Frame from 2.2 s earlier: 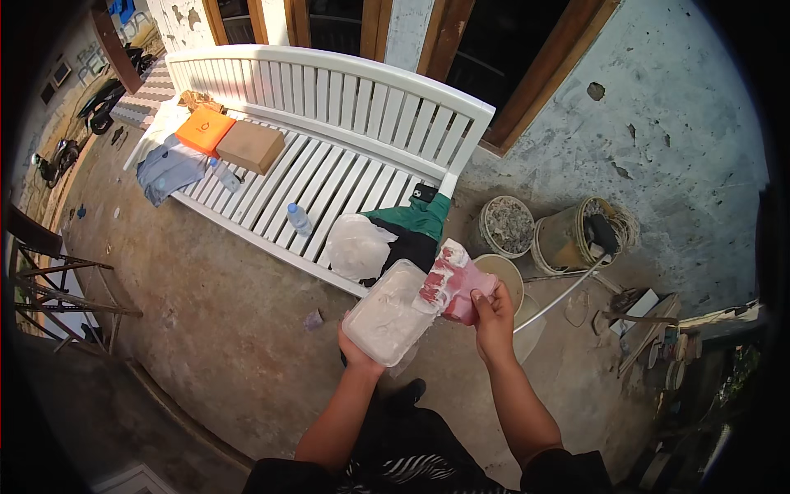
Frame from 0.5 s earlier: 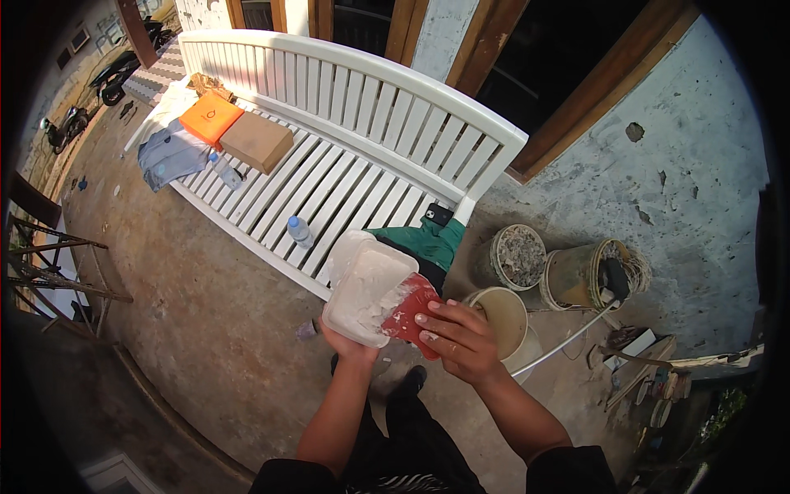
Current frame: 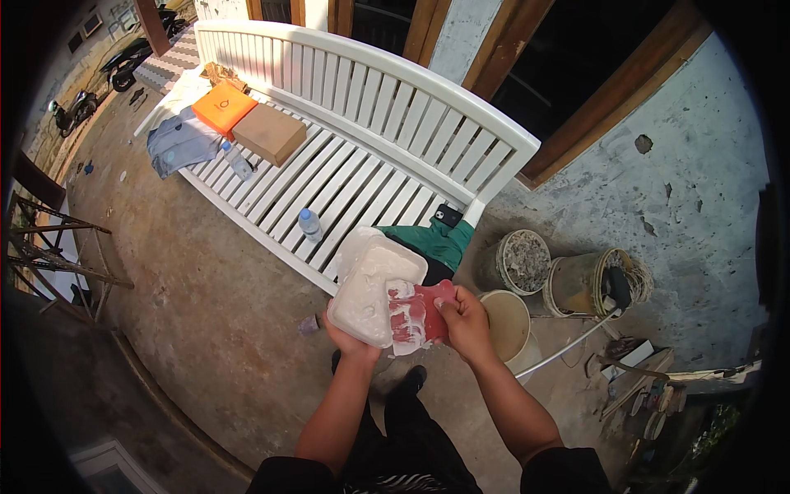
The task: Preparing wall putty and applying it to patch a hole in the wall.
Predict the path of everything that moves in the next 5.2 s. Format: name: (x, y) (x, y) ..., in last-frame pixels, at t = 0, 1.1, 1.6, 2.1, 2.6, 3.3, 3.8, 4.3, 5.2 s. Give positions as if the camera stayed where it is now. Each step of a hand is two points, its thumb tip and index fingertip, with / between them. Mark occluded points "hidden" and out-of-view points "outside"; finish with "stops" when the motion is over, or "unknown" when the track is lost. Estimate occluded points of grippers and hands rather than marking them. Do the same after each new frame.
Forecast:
clear plastic tub of white putty: (377, 291) (305, 319) (304, 330) (308, 321) (315, 318) (318, 316) (320, 314) stops
red plastic putty scraper: (418, 315) (404, 279) (380, 257) (383, 249) (382, 250) (386, 247) (372, 258) (372, 250) (388, 272)
left hand: (328, 303)/(353, 276) (270, 332)/(286, 306) (274, 342)/(288, 320) (277, 335)/(293, 312) (283, 329)/(300, 307) (283, 325)/(300, 305) (286, 322)/(303, 302) stops
right hand: (437, 298)/(435, 300) (413, 266)/(409, 269) (379, 254)/(382, 255) (384, 249)/(387, 250) (384, 247)/(388, 247) (390, 245)/(393, 244) (377, 261)/(378, 260) (375, 249)/(377, 246) (380, 265)/(376, 256)

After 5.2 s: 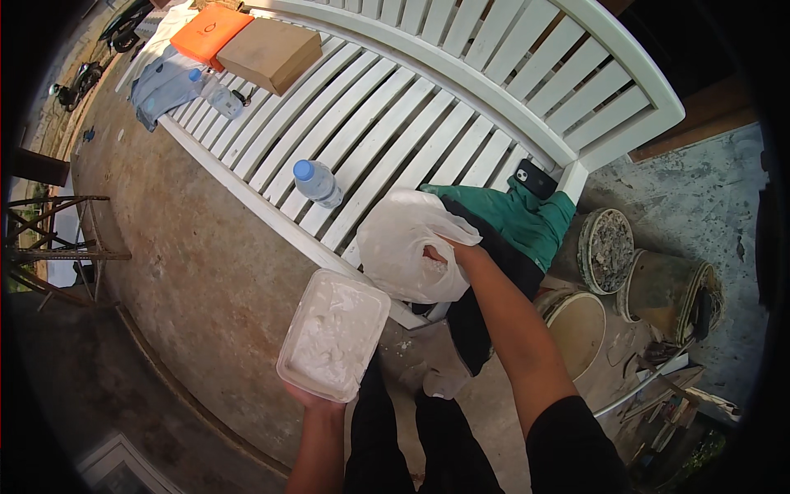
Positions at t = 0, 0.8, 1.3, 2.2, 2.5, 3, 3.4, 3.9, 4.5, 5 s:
clear plastic tub of white putty: (333, 336) (336, 336) (349, 339) (348, 345) (346, 347) (365, 347) (383, 339) (423, 375) outside outside
red plastic putty scraper: (432, 253) (429, 231) (445, 234) (439, 233) (438, 234) (459, 237) (457, 259) (448, 338) hidden hidden
left hand: (279, 350)/(306, 317) (279, 352)/(306, 318) (293, 351)/(322, 318) (291, 359)/(320, 326) (291, 360)/(319, 326) (307, 356)/(339, 324) (326, 347)/(361, 315) (356, 364)/(406, 335) outside/(572, 471) outside
right hand: (421, 241)/(416, 227) (444, 215)/(441, 211) (459, 215)/(453, 217) (451, 224)/(457, 221) (451, 227)/(456, 222) (477, 217)/(473, 220) (473, 237)/(467, 242) (463, 318)/(458, 317) unknown

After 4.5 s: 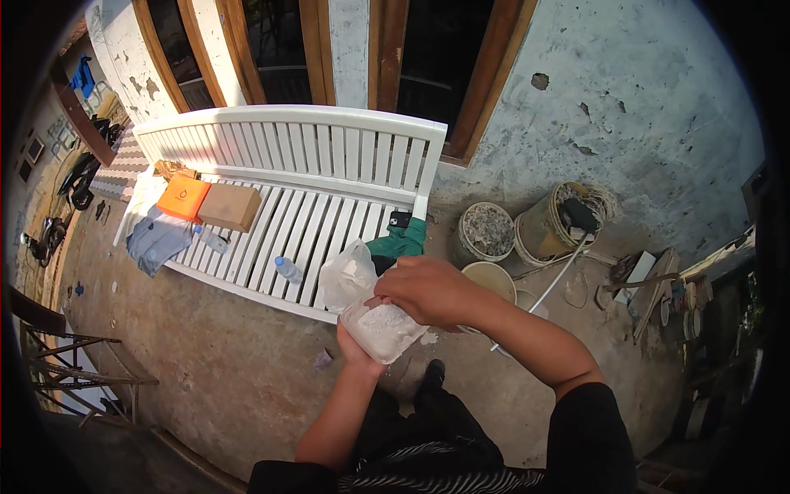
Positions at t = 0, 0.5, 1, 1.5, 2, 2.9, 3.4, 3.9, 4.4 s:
clear plastic tub of white putty: (384, 329) (449, 346) (551, 390) (599, 410) (627, 368) (661, 328) (683, 337) (692, 298) (688, 259)
red plastic putty scraper: (384, 305) (475, 339) (593, 401) (628, 417) (639, 382) (677, 337) (697, 342) (703, 304) (701, 261)
left hand: (347, 306)/(380, 285) (420, 318)/(460, 305) (532, 370)/(563, 362) (594, 389)/(614, 386) (619, 348)/(637, 350) (659, 310)/(668, 317) (681, 324)/(686, 329) (689, 285)/(694, 290) (684, 246)/(689, 249)
right hand: (390, 305)/(382, 299) (484, 339)/(479, 332) (596, 402)/(598, 399) (630, 422)/(633, 417) (642, 394)/(644, 387) (675, 349)/(680, 340) (696, 352)/(699, 344) (703, 313)/(705, 305) (702, 272)/(703, 264)

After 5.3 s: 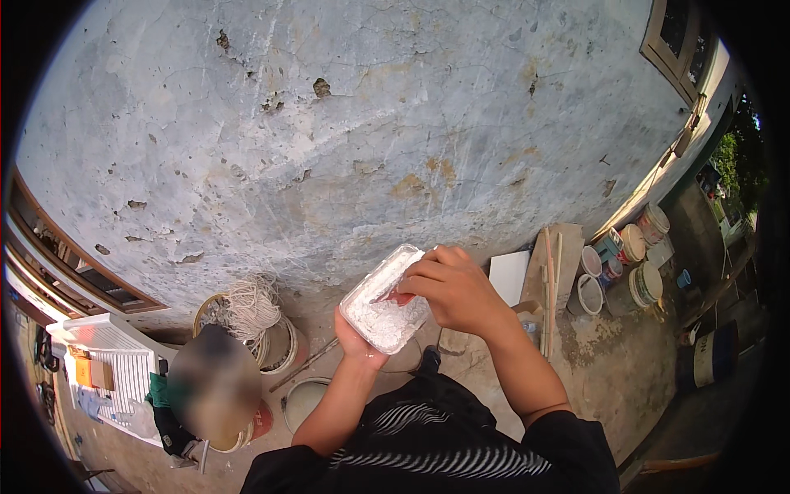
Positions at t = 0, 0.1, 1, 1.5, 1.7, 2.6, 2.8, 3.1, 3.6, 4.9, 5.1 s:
clear plastic tub of white putty: (386, 300) (396, 285) (391, 224) (361, 227) (356, 231) (348, 242) (347, 237) (351, 238) (351, 242) (348, 250) (347, 250)
red plastic putty scraper: (397, 296) (406, 283) (407, 229) (374, 228) (367, 225) (343, 226) (340, 240) (340, 230) stops
left hand: (346, 294)/(385, 270) (356, 279)/(395, 255) (351, 227)/(385, 200) (324, 227)/(358, 203) (319, 229)/(352, 205) (318, 233)/(352, 215) (315, 231)/(349, 212) (319, 232)/(354, 213) (320, 233)/(353, 215) (314, 240)/(346, 222) (314, 240)/(347, 222)
right hand: (423, 294)/(404, 295) (428, 280)/(411, 280) (428, 224)/(412, 225) (399, 223)/(378, 222) (393, 224)/(374, 222) (369, 228)/(348, 224) (370, 235)/(349, 232) (371, 230)/(349, 225) (370, 231)/(351, 225) (360, 234)/(341, 230) (359, 234)/(342, 231)

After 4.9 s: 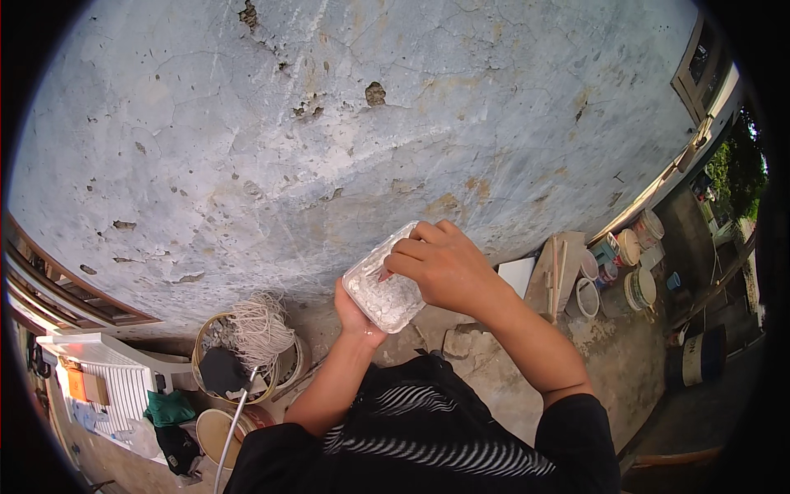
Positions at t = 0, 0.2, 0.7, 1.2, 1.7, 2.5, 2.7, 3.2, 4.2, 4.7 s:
clear plastic tub of white putty: (388, 282) (387, 281) (392, 285) (397, 286) (385, 289) (403, 334) (393, 378) (311, 489) outside outside
red plastic putty scraper: (384, 273) (386, 269) (396, 291) (404, 300) (397, 295) (418, 316) (398, 363) outside outside hidden
left hand: (347, 270)/(384, 249) (347, 270)/(385, 249) (352, 276)/(390, 256) (354, 278)/(394, 258) (343, 285)/(380, 259) (361, 352)/(388, 311) (355, 404)/(371, 361) unknown
right hand: (413, 273)/(393, 270) (409, 270)/(392, 268) (424, 286)/(404, 286) (430, 302)/(411, 298) (425, 292)/(404, 294) (449, 315)/(433, 324) (426, 364)/(409, 376) outside outside outside

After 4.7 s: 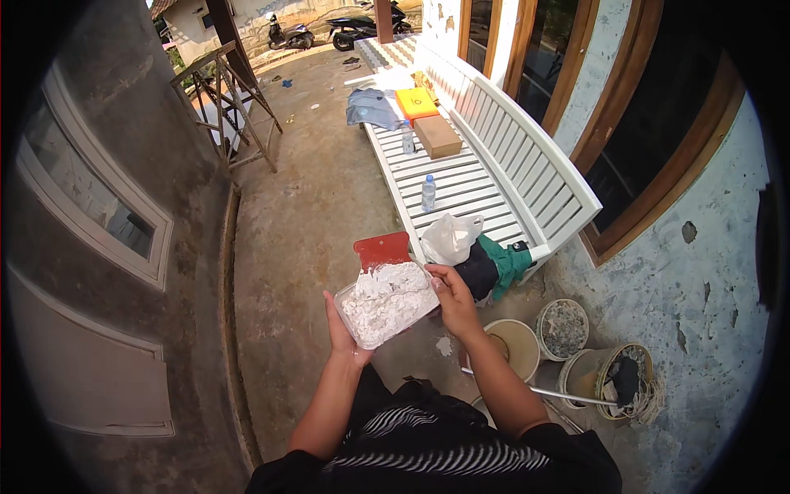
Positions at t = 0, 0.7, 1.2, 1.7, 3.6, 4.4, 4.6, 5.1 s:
clear plastic tub of white putty: (386, 304) (371, 197) (396, 192) (419, 207) (418, 186) stops
red plastic putty scraper: (384, 254) (379, 171) (402, 178) (431, 197) (426, 178) stops
blue bottle cap: (430, 178) (430, 178) (430, 178) (431, 189) (415, 166) (408, 165) (407, 165) (413, 160)
left hand: (323, 290)/(372, 279) (341, 172)/(364, 181) (377, 174)/(390, 182) (407, 186)/(414, 197) (414, 186)/(412, 186) (407, 180)/(405, 182) (407, 181)/(405, 182) (412, 183)/(416, 179)
right hand: (432, 281)/(426, 267) (415, 185)/(414, 182) (422, 204)/(441, 202) (419, 207)/(435, 205) (412, 211)/(425, 210) (415, 218)/(429, 219) (416, 219)/(429, 219) (415, 210)/(428, 208)

